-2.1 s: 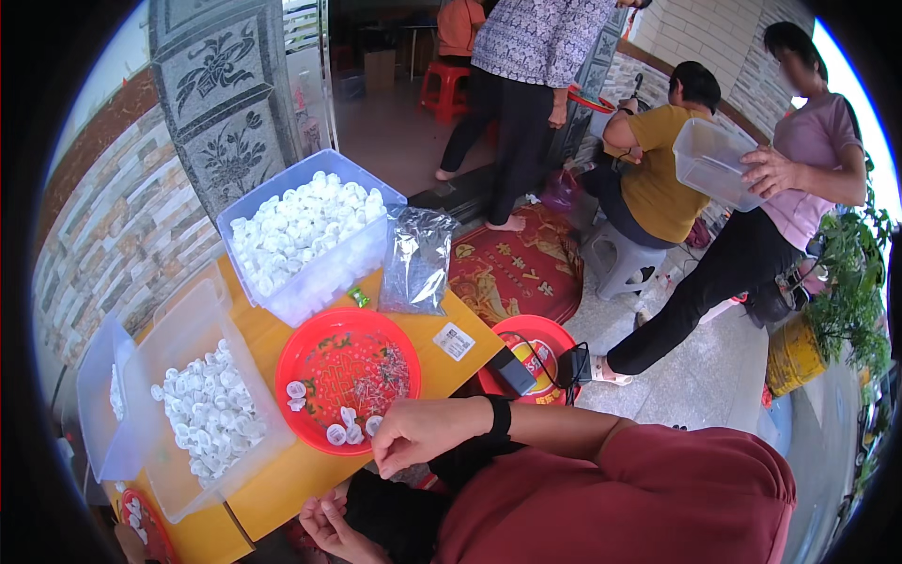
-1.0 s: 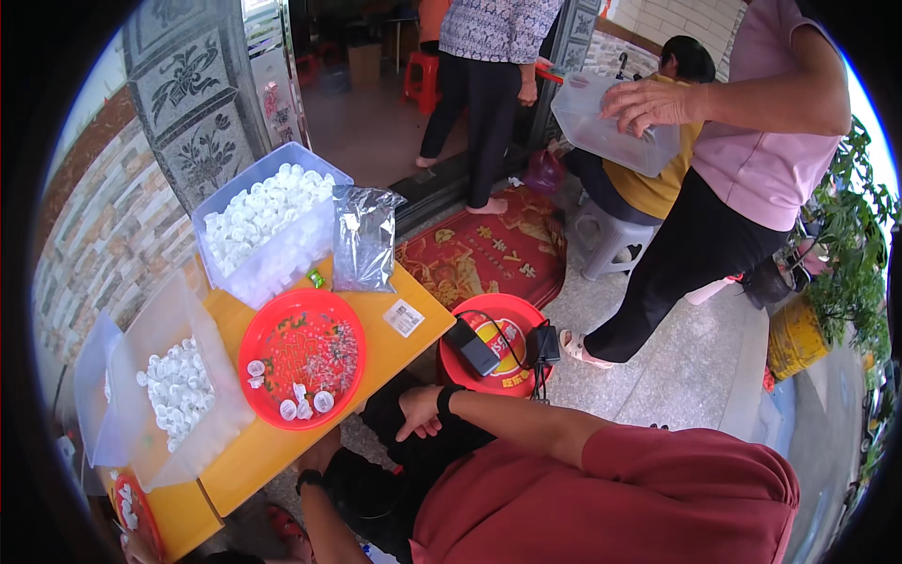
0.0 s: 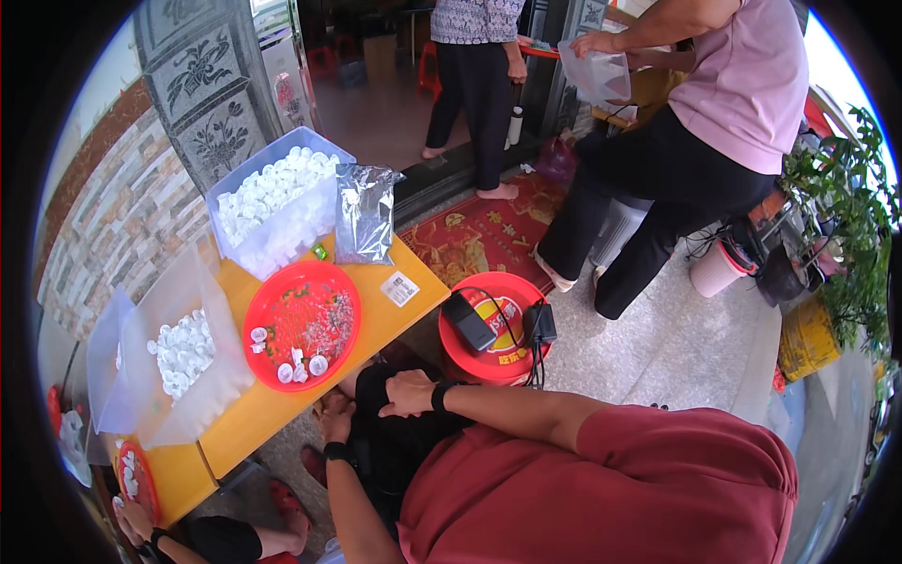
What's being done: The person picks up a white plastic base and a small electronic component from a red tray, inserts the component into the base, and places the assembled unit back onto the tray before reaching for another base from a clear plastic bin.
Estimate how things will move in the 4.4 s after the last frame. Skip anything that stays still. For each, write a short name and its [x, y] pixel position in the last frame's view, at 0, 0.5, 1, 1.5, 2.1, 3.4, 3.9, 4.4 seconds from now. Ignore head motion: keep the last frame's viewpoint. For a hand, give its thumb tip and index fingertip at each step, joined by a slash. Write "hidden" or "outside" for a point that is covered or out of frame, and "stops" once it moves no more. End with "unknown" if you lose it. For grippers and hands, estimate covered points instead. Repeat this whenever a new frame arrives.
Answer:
white round plastic base: [297, 357] [297, 357] [297, 357] [297, 357] [289, 360] [294, 383] [283, 381] [288, 375]
left hand: [351, 404]/[347, 397] [357, 406]/[355, 401] [362, 409]/[359, 401] [320, 426]/[324, 421] [303, 414]/[293, 406] [301, 385]/[286, 369] [287, 378]/[272, 368] [287, 378]/[280, 363]
right hand: [379, 414]/[410, 414] [380, 414]/[412, 415] [384, 436]/[410, 423] [299, 330]/[281, 325] [284, 361]/[290, 360] [293, 342]/[294, 342] [300, 352]/[287, 332] [295, 346]/[282, 331]

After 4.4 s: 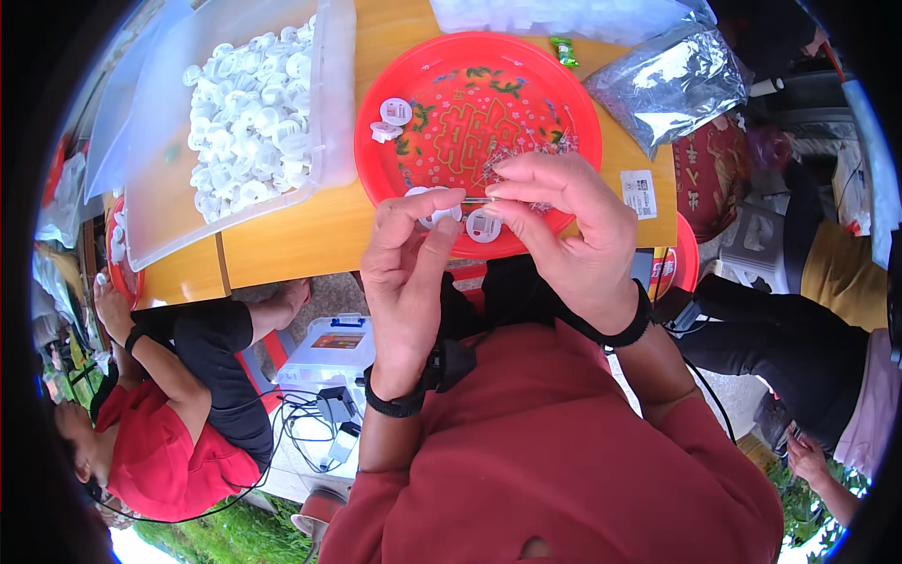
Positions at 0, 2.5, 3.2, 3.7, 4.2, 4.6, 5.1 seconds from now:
small wire-legged electronic component: [478, 200] [487, 204] [467, 218] stops
left hand: [442, 225]/[444, 192] [451, 227]/[441, 177] [450, 228]/[443, 186] [461, 230]/[440, 189] [454, 230]/[441, 191] [460, 233]/[438, 192] [465, 231]/[436, 195]
right hand: [502, 205]/[505, 175] [505, 220]/[509, 207] [486, 231]/[492, 221] [487, 231]/[494, 221] [488, 231]/[492, 219] [484, 230]/[487, 223] [490, 233]/[504, 231]

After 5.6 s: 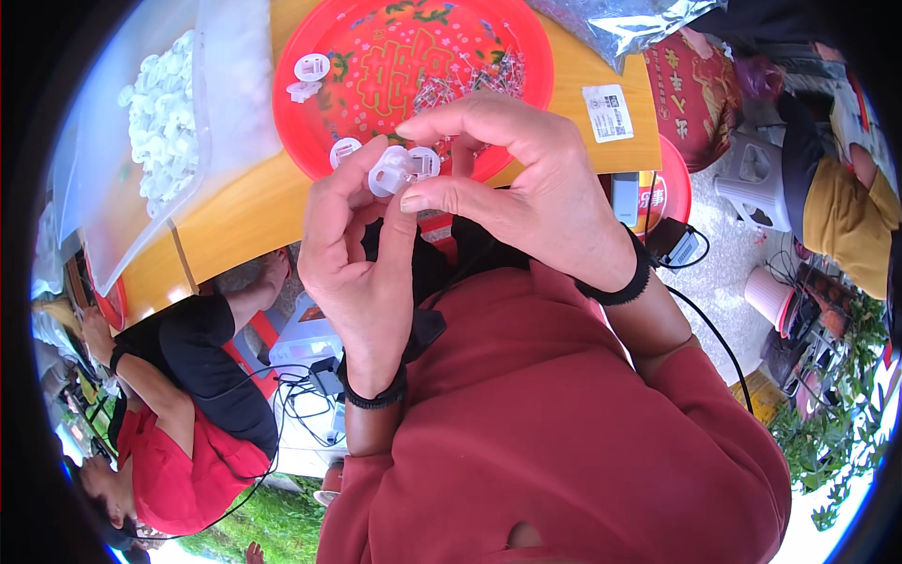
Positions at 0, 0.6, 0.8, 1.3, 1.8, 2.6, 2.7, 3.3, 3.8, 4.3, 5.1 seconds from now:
white round plastic base: [393, 171] [420, 182] [419, 183] [424, 185] [421, 189] [217, 162] [81, 157] hidden hidden hidden hidden
small wire-legged electronic component: [410, 178] [436, 195] [434, 196] [434, 197] [431, 200] hidden hidden hidden hidden hidden hidden
white round plastic base: [303, 90] [303, 90] [303, 90] [303, 90] [303, 90] [303, 90] [303, 90] hidden hidden hidden [343, 223]
white round plastic base: [311, 68] [311, 68] [311, 68] [311, 68] [311, 68] [311, 68] [311, 68] [316, 65] [316, 99] [319, 137] [319, 137]
left hand: [411, 193]/[377, 151] [431, 204]/[399, 170] [428, 206]/[399, 171] [417, 201]/[406, 176] [410, 203]/[397, 178] [235, 184]/[190, 169] unknown
right hand: [421, 191]/[424, 147] [439, 210]/[425, 164] [432, 211]/[429, 159] [434, 218]/[435, 163] [430, 221]/[434, 170] [471, 177]/[474, 153] [475, 168]/[479, 147] [508, 56]/[511, 55] [478, 57]/[494, 57] [431, 62]/[427, 67] [393, 126]/[362, 112]

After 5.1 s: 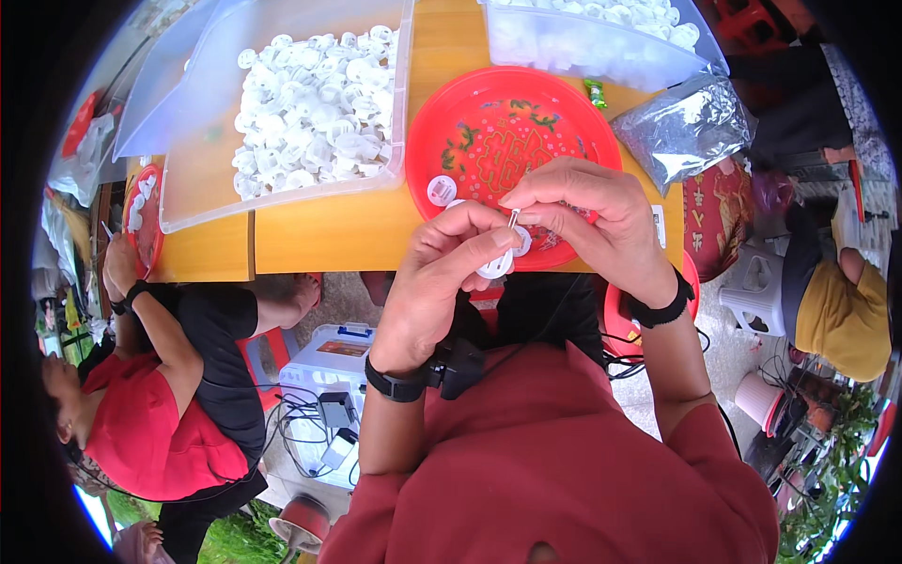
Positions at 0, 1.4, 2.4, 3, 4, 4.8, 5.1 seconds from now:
white round plastic base: [493, 262] [498, 219] [493, 226] [488, 226] [487, 228] [511, 243] [517, 233]
small wire-legged electronic component: [513, 219] [534, 218] [512, 230] [512, 228] [505, 234] [524, 253] [526, 246]
left hand: [502, 230]/[510, 234] [505, 241]/[495, 191] [499, 243]/[485, 211] [501, 242]/[482, 212] [498, 245]/[483, 214] [510, 261]/[488, 229] [508, 252]/[494, 221]
right hand: [534, 207]/[520, 190] [555, 227]/[557, 217] [533, 241]/[537, 228] [531, 239]/[541, 234] [524, 238]/[531, 235] [524, 265]/[531, 230] [529, 257]/[536, 216]

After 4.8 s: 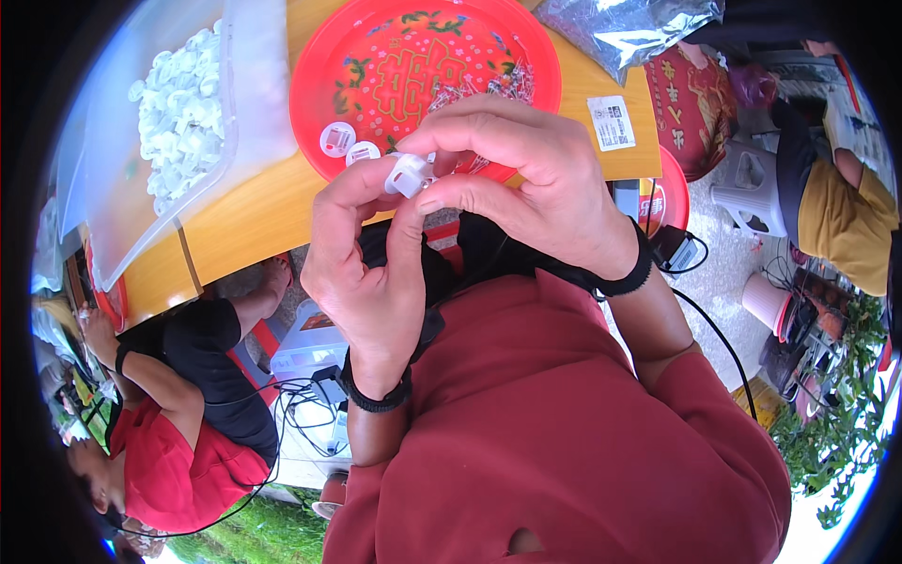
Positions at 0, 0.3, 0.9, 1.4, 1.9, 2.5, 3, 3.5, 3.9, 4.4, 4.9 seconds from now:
white round plastic base: [409, 175] [415, 160] [491, 188] [501, 213] [495, 176] [504, 169] [468, 199] [448, 205] [455, 203] [526, 187] [499, 185]
right hand: [424, 200]/[421, 152] [430, 188]/[424, 133] [505, 208]/[489, 162] [513, 227]/[500, 192] [506, 183]/[489, 158] [520, 177]/[500, 145] [508, 189]/[491, 146] [483, 197]/[467, 160] [480, 204]/[470, 161] [549, 193]/[536, 141] [520, 222]/[515, 150]

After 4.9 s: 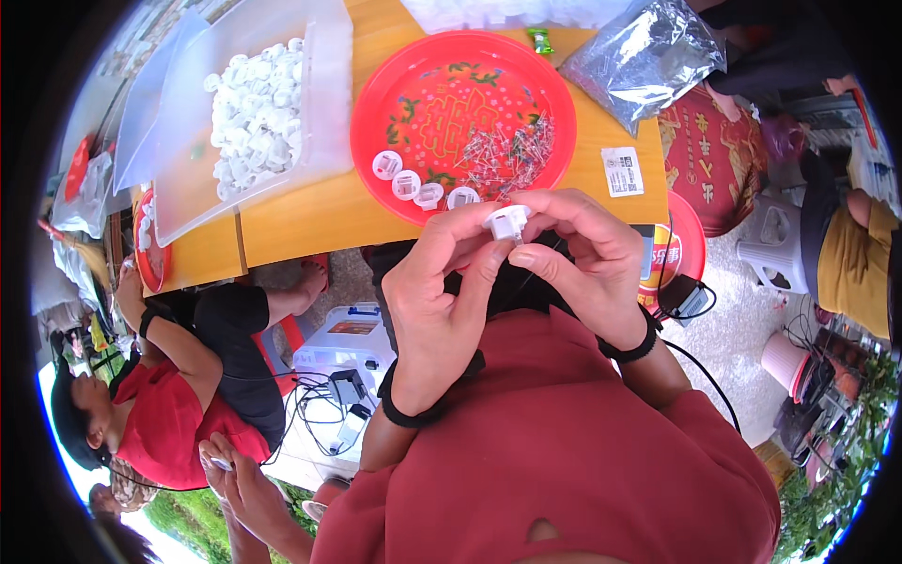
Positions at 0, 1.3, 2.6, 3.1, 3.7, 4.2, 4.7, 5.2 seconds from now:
left hand: [499, 244]/[491, 209] [478, 238]/[484, 204] [415, 206]/[397, 185] [416, 177]/[399, 161] [429, 179]/[412, 162] [441, 182]/[423, 162] [435, 164]/[414, 149] [443, 193]/[420, 178]
right hand: [519, 253]/[519, 196] [500, 242]/[505, 196] [534, 238]/[545, 194] [518, 230]/[533, 185] [538, 224]/[537, 189] [509, 232]/[518, 191] [514, 232]/[524, 183] unknown

